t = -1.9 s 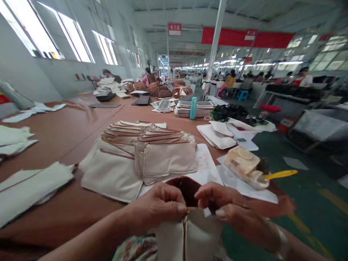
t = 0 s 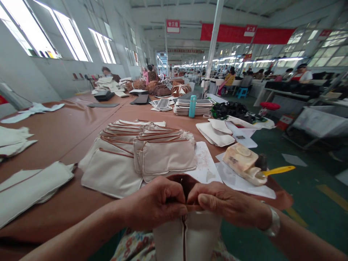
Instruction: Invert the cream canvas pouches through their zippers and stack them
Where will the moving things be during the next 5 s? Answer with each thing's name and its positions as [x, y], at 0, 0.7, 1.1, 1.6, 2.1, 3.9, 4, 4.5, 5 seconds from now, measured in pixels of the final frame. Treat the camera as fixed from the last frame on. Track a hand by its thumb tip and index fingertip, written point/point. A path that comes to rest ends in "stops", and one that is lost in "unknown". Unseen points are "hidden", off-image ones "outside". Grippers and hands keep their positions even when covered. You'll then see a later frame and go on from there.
cream canvas pouch with brown trim: [186, 227] [187, 231] [187, 230] [186, 224] [188, 225] [215, 129] stops
cream canvas pouch with brown trim: [169, 157] [169, 157] [169, 157] [169, 157] [169, 157] [166, 153] [166, 154] [170, 177] [138, 216]
left hand: [192, 213]/[178, 217] [191, 209]/[174, 217] [185, 201]/[169, 214] [187, 210]/[186, 216] [187, 210]/[189, 217] [176, 146]/[175, 140] [179, 143]/[177, 139] [177, 171]/[170, 175] [145, 195]/[139, 196]
right hand: [196, 203]/[198, 218] [196, 195]/[201, 215] [191, 204]/[199, 215] [204, 176]/[201, 185] [196, 198]/[192, 207] [210, 137]/[211, 137] [201, 149]/[201, 149] [208, 150]/[204, 145] [180, 198]/[173, 198]

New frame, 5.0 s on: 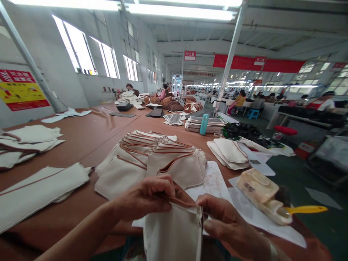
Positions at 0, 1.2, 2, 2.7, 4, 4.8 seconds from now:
cream canvas pouch with brown trim: [173, 228] [195, 256] [196, 251] [194, 246] [202, 258] [207, 251]
left hand: [174, 209]/[167, 209] [203, 253]/[195, 249] [202, 236]/[197, 241] [199, 209]/[190, 234] [210, 245]/[196, 248] unknown
right hand: [206, 219]/[196, 217] [204, 249]/[206, 243] [201, 238]/[207, 233] [204, 227]/[204, 238] [210, 249]/[219, 254] [230, 241]/[243, 256]

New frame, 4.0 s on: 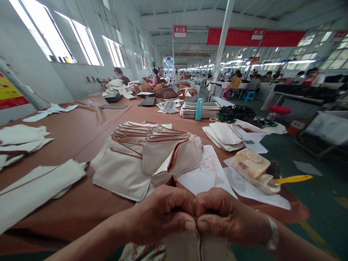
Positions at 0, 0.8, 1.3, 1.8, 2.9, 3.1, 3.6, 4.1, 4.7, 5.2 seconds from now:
cream canvas pouch with brown trim: [195, 236] [201, 229] [185, 226] [173, 240] [179, 223] [180, 221] [190, 224] [195, 226] [198, 228] [199, 229]
right hand: [200, 229]/[210, 231] [220, 219]/[233, 230] [222, 189]/[214, 214] [180, 219]/[190, 207] [195, 200]/[198, 207] [195, 195]/[198, 206] [196, 201]/[200, 204] [196, 203]/[201, 210] [203, 207]/[205, 211] [207, 212]/[207, 212]

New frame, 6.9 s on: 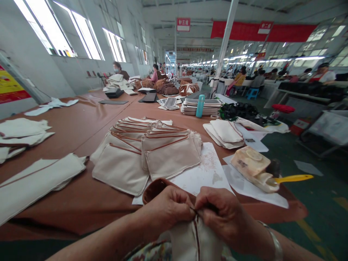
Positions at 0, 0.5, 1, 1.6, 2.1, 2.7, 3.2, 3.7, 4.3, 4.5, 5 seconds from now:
cream canvas pouch with brown trim: [193, 232] [190, 242] [196, 237] [190, 229] [187, 230] [187, 230] [193, 236] [195, 239] [189, 237] [187, 239] [189, 240]
left hand: [195, 219]/[190, 220] [203, 219]/[192, 228] [204, 219]/[196, 230] [195, 208]/[187, 220] [195, 211]/[194, 221] [186, 202]/[187, 212] [178, 210]/[192, 210] [181, 210]/[185, 216] [183, 228]/[189, 218] [187, 227]/[185, 222] [186, 233]/[192, 226]
right hand: [204, 211]/[200, 218] [210, 232]/[202, 237] [200, 216]/[214, 233] [215, 217]/[205, 214] [203, 218]/[194, 218] [200, 224]/[199, 217] [198, 229]/[202, 221] [195, 228]/[204, 225] [200, 211]/[195, 211] [199, 219]/[188, 216] [196, 209]/[195, 220]

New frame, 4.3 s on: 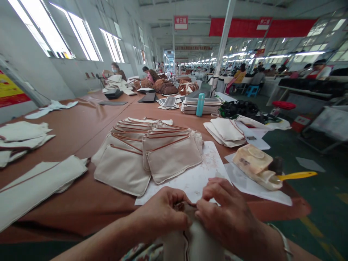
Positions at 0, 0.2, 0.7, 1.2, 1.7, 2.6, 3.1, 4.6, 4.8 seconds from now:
cream canvas pouch with brown trim: [193, 238] [191, 240] [194, 241] [191, 247] [198, 241] [200, 244] [185, 240] [189, 243] [191, 243]
left hand: [187, 229]/[193, 219] [191, 228]/[188, 223] [190, 234]/[196, 227] [194, 239]/[198, 231] [202, 252]/[200, 236] [195, 244]/[195, 238] [192, 226]/[197, 225] [199, 205]/[195, 235] [200, 210]/[192, 239]
right hand: [204, 212]/[198, 211] [203, 219]/[192, 217] [200, 210]/[199, 221] [195, 218]/[195, 227] [199, 204]/[200, 214] [201, 208]/[202, 218] [206, 217]/[196, 204] [204, 228]/[193, 218] [210, 231]/[196, 220]

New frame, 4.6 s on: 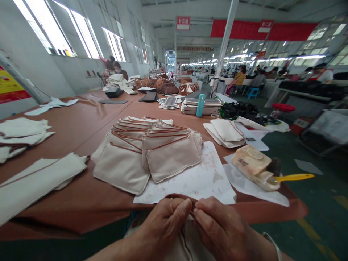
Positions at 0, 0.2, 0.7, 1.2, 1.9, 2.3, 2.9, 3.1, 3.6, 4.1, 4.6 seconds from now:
cream canvas pouch with brown trim: [186, 239] [188, 239] [201, 244] [194, 239] [202, 243] [204, 243] [203, 239] [202, 238] [195, 237] [192, 235] [196, 236]
left hand: [197, 202]/[193, 231] [198, 207]/[190, 235] [186, 249]/[187, 248] [194, 223]/[190, 233] [190, 222]/[196, 223] [189, 221]/[193, 222] [197, 197]/[193, 220] [205, 209]/[185, 227] [205, 206]/[196, 223] [203, 205]/[196, 224] [199, 227]/[205, 220]
right hand: [202, 225]/[191, 215] [207, 227]/[194, 217] [196, 210]/[201, 219] [200, 230]/[198, 217] [202, 225]/[201, 219] [204, 224]/[203, 224] [203, 198]/[214, 227] [204, 209]/[208, 219] [211, 228]/[209, 223] [212, 225]/[197, 210] [215, 218]/[204, 213]

